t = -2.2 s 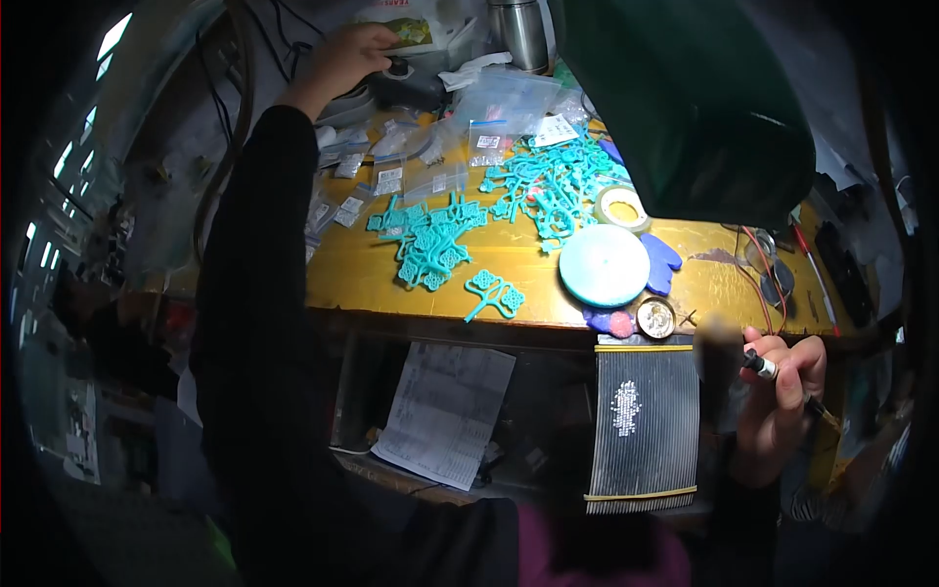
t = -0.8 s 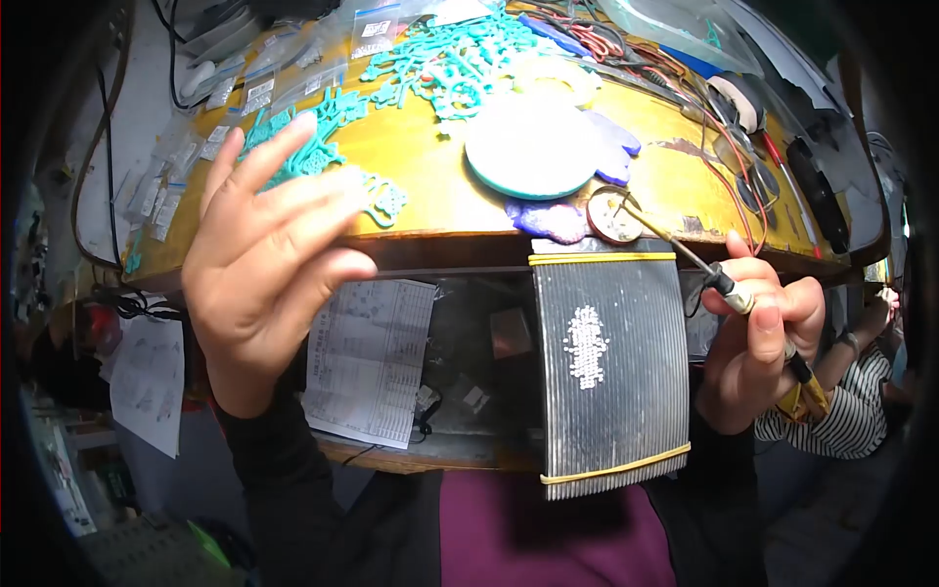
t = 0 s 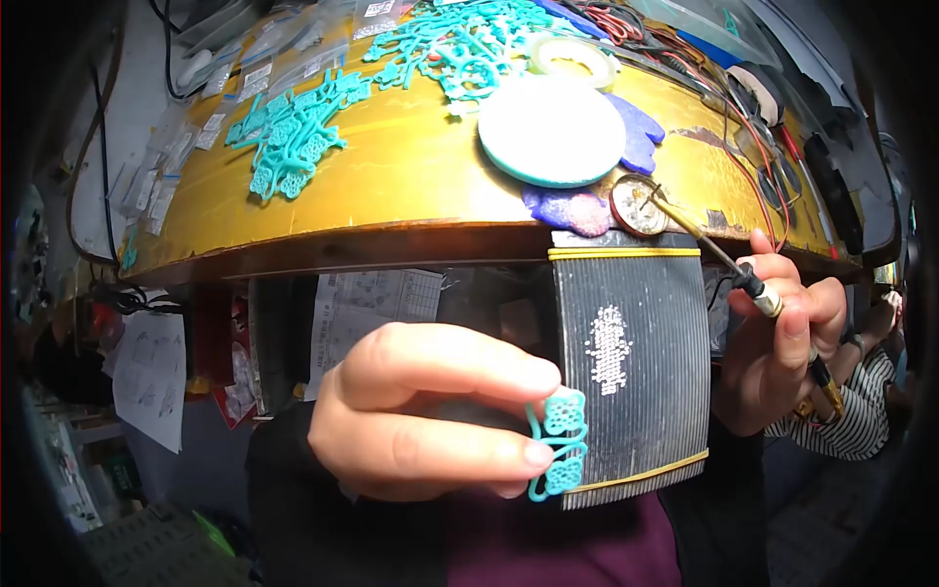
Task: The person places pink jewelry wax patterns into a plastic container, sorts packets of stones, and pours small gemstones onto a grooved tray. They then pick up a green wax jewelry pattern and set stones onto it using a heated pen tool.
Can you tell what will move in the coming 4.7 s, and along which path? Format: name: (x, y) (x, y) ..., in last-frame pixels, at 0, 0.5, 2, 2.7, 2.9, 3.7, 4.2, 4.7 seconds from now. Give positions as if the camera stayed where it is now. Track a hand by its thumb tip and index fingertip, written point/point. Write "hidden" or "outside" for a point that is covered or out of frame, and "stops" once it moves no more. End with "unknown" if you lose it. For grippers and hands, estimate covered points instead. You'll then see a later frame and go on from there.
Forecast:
heated wax pen: (763, 296) (756, 376) (741, 411) (715, 450) (714, 451) (710, 450) (705, 450) (719, 445)
left hand: (523, 470)/(531, 450) (515, 459)/(507, 432) (504, 498)/(511, 438) (524, 492)/(514, 431) (522, 495)/(512, 432) stops
right hand: (792, 315)/(793, 302) (785, 430)/(793, 356) (764, 440)/(784, 395) (740, 489)/(760, 431) (739, 488)/(759, 430) (733, 487)/(758, 433) (727, 481)/(753, 433) (745, 485)/(760, 427)

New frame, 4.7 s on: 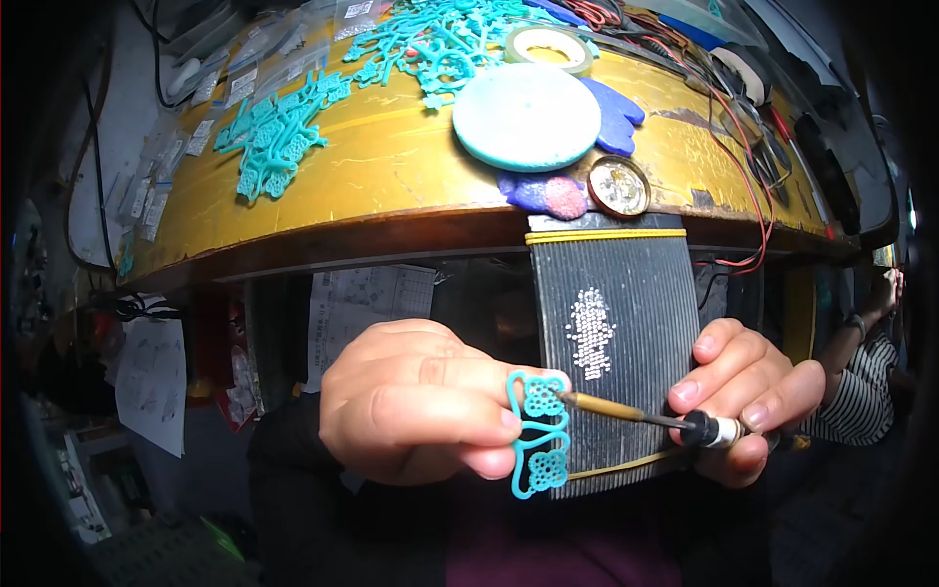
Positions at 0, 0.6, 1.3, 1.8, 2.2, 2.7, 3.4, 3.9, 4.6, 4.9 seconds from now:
heated wax pen: (714, 430) (786, 364) (715, 431) (709, 431) (706, 431) (702, 432) (743, 386) (773, 345) (799, 304) (790, 293)
green two-flower wax pattern: (540, 433) (522, 438) (519, 438) (521, 436) (520, 435) (519, 434) (524, 434) (308, 152) (319, 164) (319, 164)
left hand: (501, 484)/(491, 417) (475, 460)/(489, 405) (488, 449)/(498, 404) (482, 465)/(487, 406) (493, 452)/(497, 403) (485, 457)/(486, 402) (484, 458)/(492, 400) (297, 192)/(278, 154) outside outside
right hand: (742, 471)/(757, 410) (819, 407)/(810, 359) (734, 470)/(760, 406) (733, 469)/(755, 410) (732, 465)/(756, 407) (728, 462)/(753, 412) (775, 427)/(787, 357) (811, 383)/(807, 332) (840, 335)/(818, 304) (827, 320)/(816, 293)

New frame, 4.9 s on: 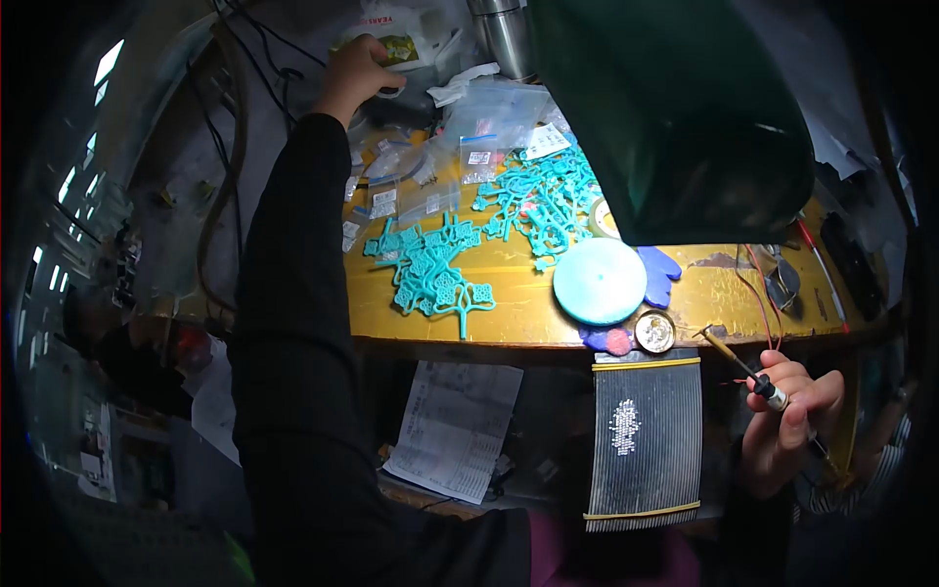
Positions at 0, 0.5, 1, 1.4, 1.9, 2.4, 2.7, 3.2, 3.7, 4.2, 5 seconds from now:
heated wax pen: (772, 395) (774, 418) (748, 388) (739, 386) (723, 476) (721, 480) (720, 483) (695, 498) (689, 499) stops
green two-flower wax pattern: (464, 299) (464, 299) (457, 343) (574, 481) (568, 487) (569, 487) stops
left hand: (401, 79)/(379, 53) (421, 286)/(416, 228) (462, 376)/(456, 364) (551, 508)/(556, 480) (549, 507)/(549, 466) (552, 505)/(551, 465) (550, 504)/(551, 462) (560, 503)/(549, 464) stops
right hand: (795, 412)/(800, 391) (796, 436)/(803, 409) (768, 403)/(778, 390) (757, 396)/(766, 387) (734, 498)/(759, 460) unknown

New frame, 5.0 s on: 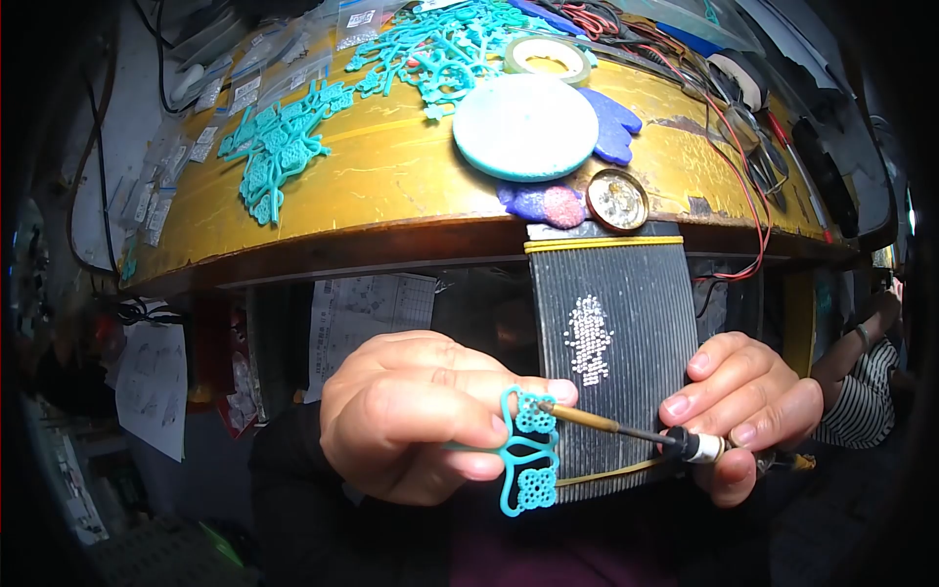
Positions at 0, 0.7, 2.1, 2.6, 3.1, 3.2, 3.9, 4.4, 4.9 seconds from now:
heated wax pen: (695, 446) (716, 441) (841, 409) (743, 488) (746, 492) (745, 492) (846, 307) (855, 334) outside
green two-flower wax pattern: (528, 451) (529, 451) (515, 542) (515, 539) (518, 537) (518, 537) (435, 426) hidden hidden
metal jeweler's loupe: (764, 166) (764, 166) (744, 448) (550, 570) (542, 567) (544, 567) (766, 277) (727, 150) (727, 150)
left hand: (510, 473)/(485, 420) (509, 465)/(490, 422) (491, 523)/(501, 499) (490, 525)/(503, 506) (491, 535)/(504, 507) (491, 535)/(504, 508) (365, 426)/(364, 394) (249, 243)/(226, 225) outside
right hand: (722, 480)/(748, 429) (711, 479)/(763, 415) (764, 431)/(806, 433) (604, 565)/(652, 556) (615, 548)/(640, 548) (614, 553)/(640, 552) (787, 310)/(808, 282) unknown

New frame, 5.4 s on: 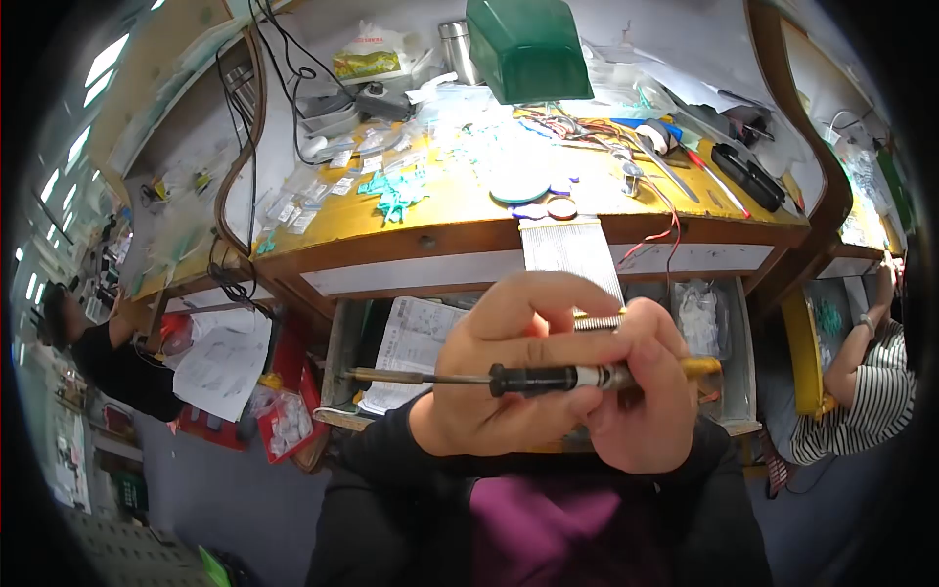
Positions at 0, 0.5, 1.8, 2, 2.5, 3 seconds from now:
heated wax pen: (565, 379) (569, 373) (639, 286) (645, 310) (722, 228) (696, 231)
left hand: (591, 406)/(615, 343) (593, 399)/(588, 357) (502, 277)/(491, 270) (509, 302)/(494, 270) (537, 451)/(536, 445) (478, 354)/(471, 349)
right hand: (637, 343)/(623, 365) (645, 323)/(643, 348) (703, 264)/(694, 283) (686, 291)/(675, 311) (730, 244)/(727, 217) (707, 241)/(703, 231)

